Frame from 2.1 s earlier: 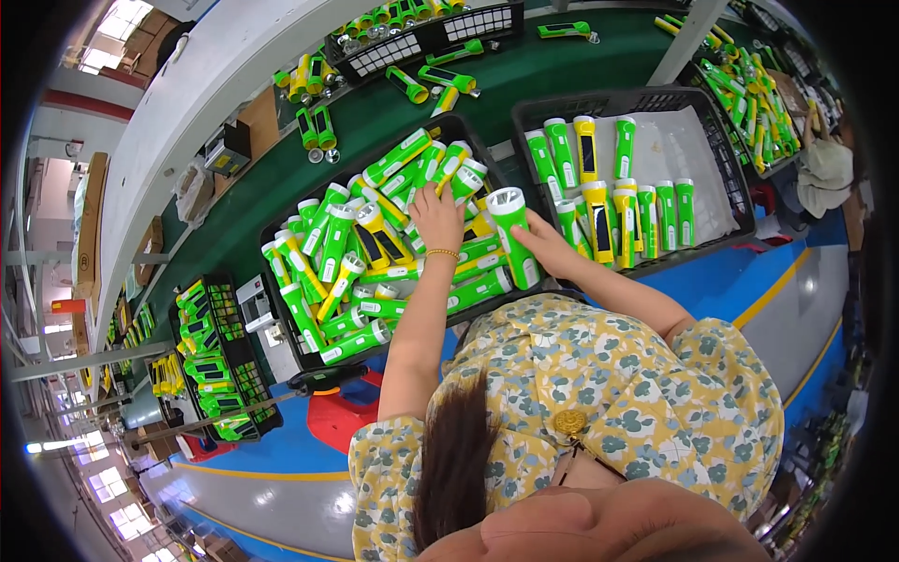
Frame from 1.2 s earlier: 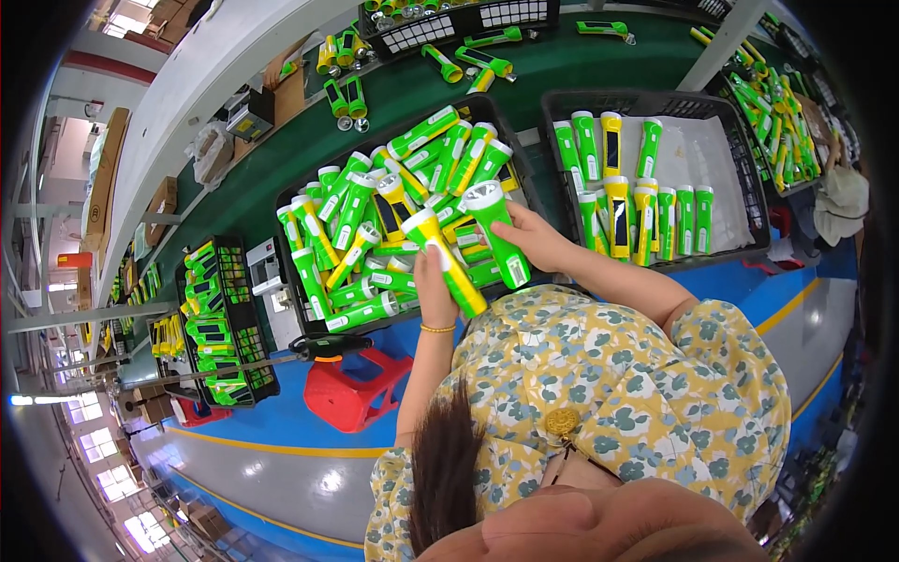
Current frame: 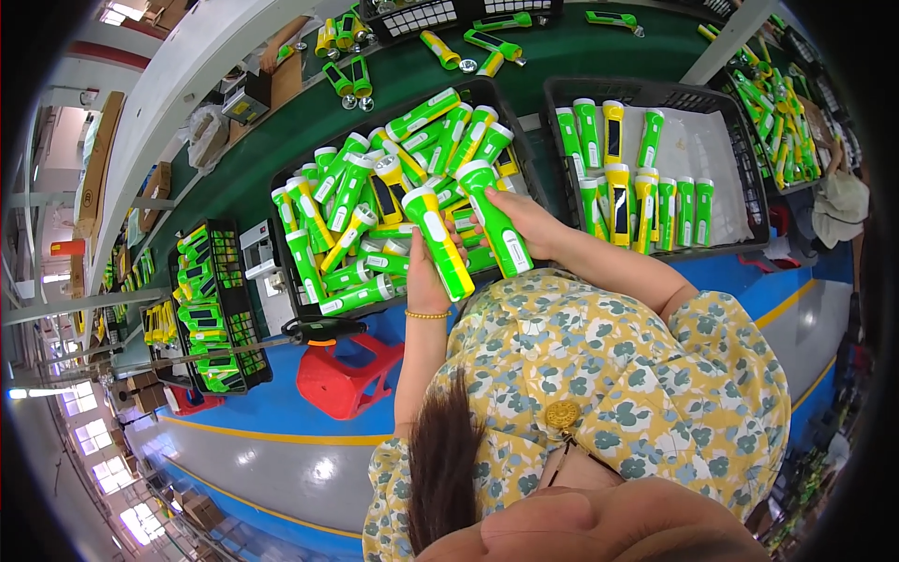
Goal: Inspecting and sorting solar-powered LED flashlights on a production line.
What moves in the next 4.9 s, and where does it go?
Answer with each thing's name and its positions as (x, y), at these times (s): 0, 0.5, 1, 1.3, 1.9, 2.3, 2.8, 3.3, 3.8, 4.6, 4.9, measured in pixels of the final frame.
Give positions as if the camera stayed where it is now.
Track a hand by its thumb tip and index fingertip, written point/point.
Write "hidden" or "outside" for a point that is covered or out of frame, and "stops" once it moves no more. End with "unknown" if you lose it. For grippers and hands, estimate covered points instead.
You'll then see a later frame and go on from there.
green and yellow solar flashlight: (494, 218) (484, 224) (487, 223) (487, 222) (505, 219) (504, 223) (514, 218) (512, 200) (532, 155) (572, 174) (557, 179)
green and yellow solar flashlight: (438, 244) (438, 244) (438, 241) (445, 235) (431, 241) (445, 245) (458, 238) (453, 228) (448, 235) (421, 255) (423, 247)
left hand: (414, 228)/(442, 215) (412, 228)/(445, 208) (418, 228)/(446, 208) (427, 237)/(446, 210) (406, 240)/(448, 223) (430, 251)/(445, 222) (461, 258)/(443, 215) (447, 238)/(446, 209) (456, 243)/(435, 216) (464, 249)/(440, 223) (469, 247)/(442, 220)
right hand: (489, 190)/(474, 202) (489, 209)/(473, 200) (486, 199)/(471, 205) (493, 197)/(476, 206) (508, 183)/(481, 214) (508, 189)/(478, 207) (523, 179)/(487, 195) (523, 163)/(488, 178) (526, 177)/(526, 145) (543, 186)/(548, 154) (537, 196)/(539, 161)

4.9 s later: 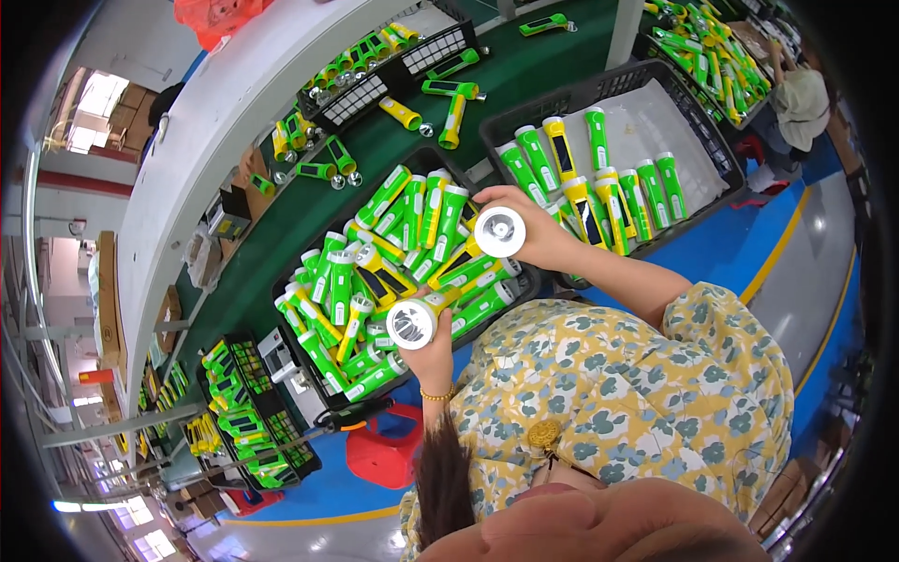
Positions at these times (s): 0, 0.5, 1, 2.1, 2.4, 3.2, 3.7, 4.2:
green and yellow solar flashlight: (499, 232) (471, 300) (580, 170) (533, 164) stops
green and yellow solar flashlight: (412, 323) (416, 293) (565, 152) (517, 173) stops
green and yellow solar flashlight: (483, 306) (483, 306) (483, 306) (483, 306) (483, 306) (392, 327) (400, 351) (404, 349)
green and yellow solar flashlight: (483, 282) (483, 282) (483, 282) (483, 282) (483, 282) (483, 282) (439, 300) (434, 318)
left hand: (448, 312)/(418, 296) (430, 303)/(426, 277) (443, 298)/(441, 271) (458, 330)/(447, 312) (449, 332)/(437, 316) (422, 334)/(394, 325) (425, 339)/(386, 336) (379, 335)/(400, 315)
right hand: (491, 250)/(483, 217) (483, 332)/(452, 292) (561, 166)/(561, 147) (558, 154)/(576, 129) (517, 171)/(517, 152) (453, 294)/(432, 278) (460, 297)/(437, 276) (437, 273)/(424, 294)

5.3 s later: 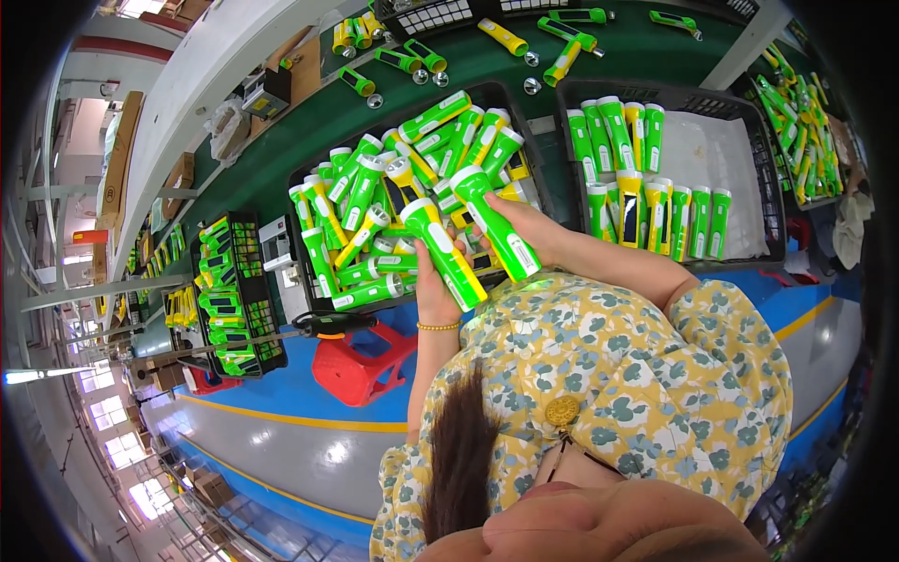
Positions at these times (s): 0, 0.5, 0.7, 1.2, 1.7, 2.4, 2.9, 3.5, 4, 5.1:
green and yellow solar flashlight: (494, 222) (483, 234) (485, 232) (487, 232) (506, 226) (514, 226) (508, 222) (509, 223) (510, 217) (531, 233)
left hand: (416, 242)/(444, 227) (416, 243)/(443, 216) (417, 244)/(444, 217) (424, 243)/(452, 220) (418, 248)/(449, 226) (422, 255)/(449, 224) (453, 268)/(452, 224) (464, 276)/(447, 224) (458, 270)/(443, 223) (474, 267)/(452, 242)
right hand: (489, 195)/(472, 216) (490, 213)/(467, 215) (486, 223)/(474, 214) (487, 216)/(475, 215) (510, 208)/(482, 222) (515, 198)/(493, 218) (517, 192)/(486, 208) (520, 194)/(487, 205) (522, 186)/(489, 200) (531, 262)/(503, 213)

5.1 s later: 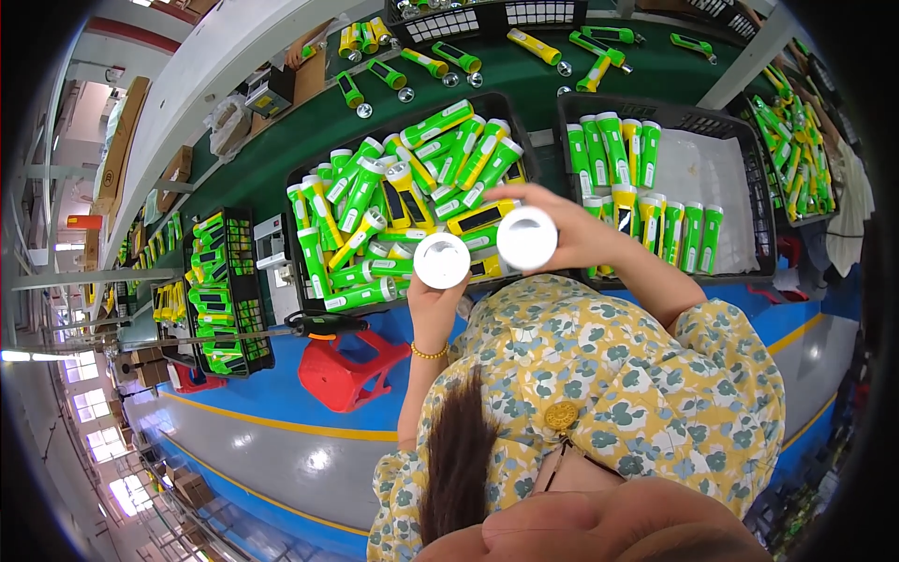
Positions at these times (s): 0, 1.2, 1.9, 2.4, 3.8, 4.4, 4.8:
green and yellow solar flashlight: (441, 261) (629, 227) (660, 235) stops
green and yellow solar flashlight: (527, 239) (663, 230) (671, 245) stops
green and yellow solar flashlight: hidden hidden hidden (407, 263) (449, 262) (442, 267) (443, 269)
green and yellow solar flashlight: (480, 218) (480, 218) (480, 218) (480, 218) (492, 198) (496, 213) (498, 222)
left hand: (468, 273)/(446, 247) (469, 265)/(463, 243) (457, 275)/(459, 251) (430, 292)/(422, 261) (415, 248)/(443, 229) (412, 251)/(446, 238) (412, 254)/(444, 236)
right hand: (525, 268)/(500, 219) (642, 219)/(643, 205) (657, 216)/(674, 214) (498, 233)/(491, 211) (492, 224)/(482, 195) (499, 202)/(483, 195) (498, 198)/(486, 216)

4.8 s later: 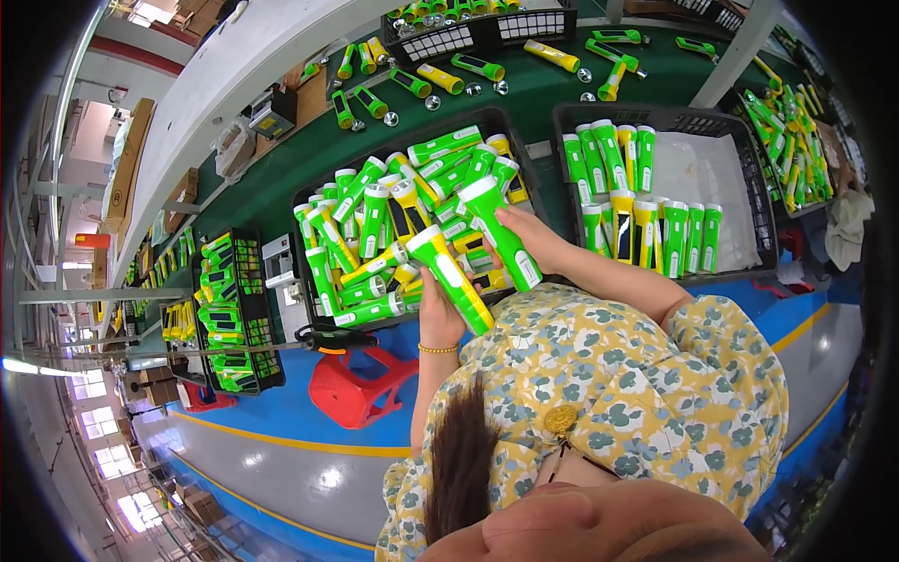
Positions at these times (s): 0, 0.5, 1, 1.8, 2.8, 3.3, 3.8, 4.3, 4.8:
green and yellow solar flashlight: (449, 281) (444, 276) (443, 279) (452, 270) stops
left hand: (418, 267)/(449, 249) (418, 264)/(441, 248) (412, 266)/(445, 247) (433, 272)/(453, 247) (419, 263)/(445, 246) (427, 268)/(450, 250) (446, 273)/(449, 250) stops
right hand: (499, 210)/(488, 228) (495, 216)/(487, 231) (496, 227)/(478, 232) (486, 228)/(484, 233) (504, 231)/(483, 244) (509, 221)/(482, 232) (506, 224)/(487, 232) (509, 218)/(480, 230) (513, 218)/(482, 229)

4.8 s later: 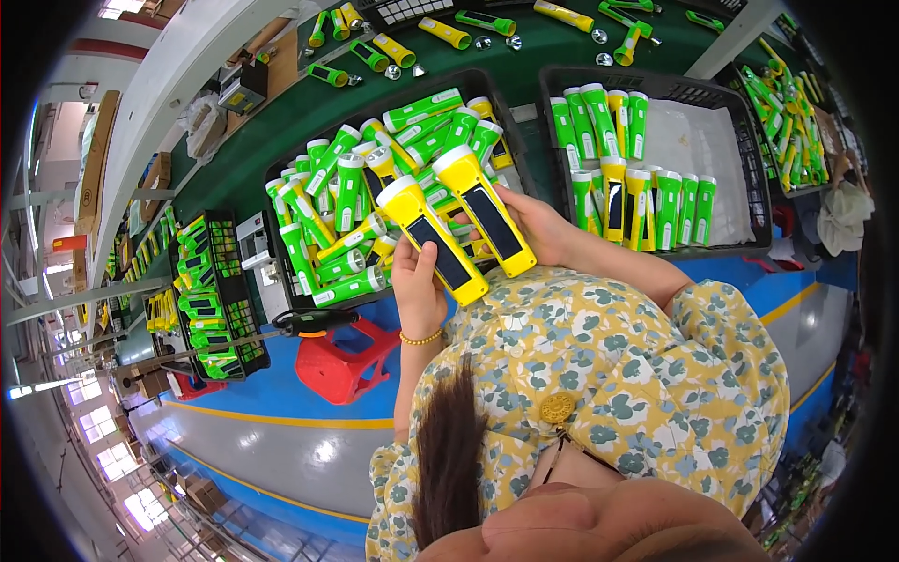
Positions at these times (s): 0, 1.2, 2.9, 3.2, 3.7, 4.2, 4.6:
green and yellow solar flashlight: (433, 240) (498, 208) (691, 201) stops
green and yellow solar flashlight: (485, 211) (510, 211) (705, 206) stops
green and yellow solar flashlight: hidden hidden (459, 188) (435, 209) (395, 232) (420, 240) (428, 241)
left hand: (424, 243)/(423, 225) (456, 231)/(451, 196) (484, 230)/(464, 210) (461, 249)/(430, 213) (351, 228)/(395, 192) (385, 217)/(420, 207) (397, 222)/(426, 209)
right hand: (499, 186)/(465, 198) (483, 222)/(476, 185) (480, 195)/(485, 168) (484, 196)/(472, 192) (489, 188)/(479, 191) (487, 190)/(471, 196) (480, 202)/(472, 204)

